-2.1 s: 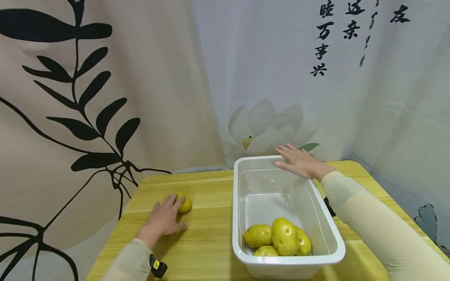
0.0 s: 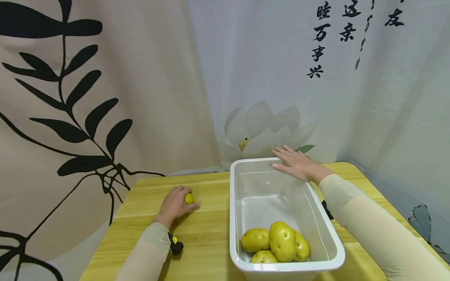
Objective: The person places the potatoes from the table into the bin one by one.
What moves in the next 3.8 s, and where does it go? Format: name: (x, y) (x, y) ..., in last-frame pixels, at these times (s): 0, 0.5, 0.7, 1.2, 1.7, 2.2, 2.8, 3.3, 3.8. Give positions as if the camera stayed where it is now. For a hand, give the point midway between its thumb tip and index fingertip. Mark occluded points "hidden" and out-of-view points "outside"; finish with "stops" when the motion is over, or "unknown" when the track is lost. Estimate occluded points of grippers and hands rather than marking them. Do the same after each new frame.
small yellow potato: (186, 199) (188, 196) (186, 196) (186, 195) (187, 197) (192, 193) (196, 189) (202, 187) (208, 187)
left hand: (192, 199) (192, 197) (189, 196) (187, 194) (190, 195) (195, 193) (201, 188) (208, 186) (214, 185)

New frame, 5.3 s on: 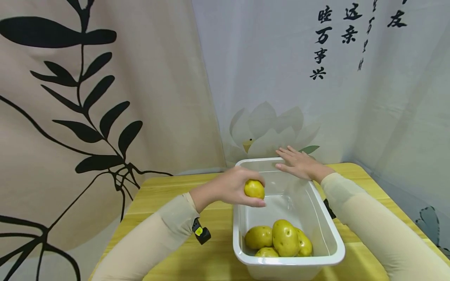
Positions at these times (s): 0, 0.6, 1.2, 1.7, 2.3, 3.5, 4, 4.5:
small yellow potato: (254, 190) (273, 199) (284, 200) (302, 210) (303, 217) (303, 217) hidden hidden
left hand: (259, 198) (276, 208) (286, 209) (304, 219) (306, 226) (307, 227) (306, 225) (305, 223)

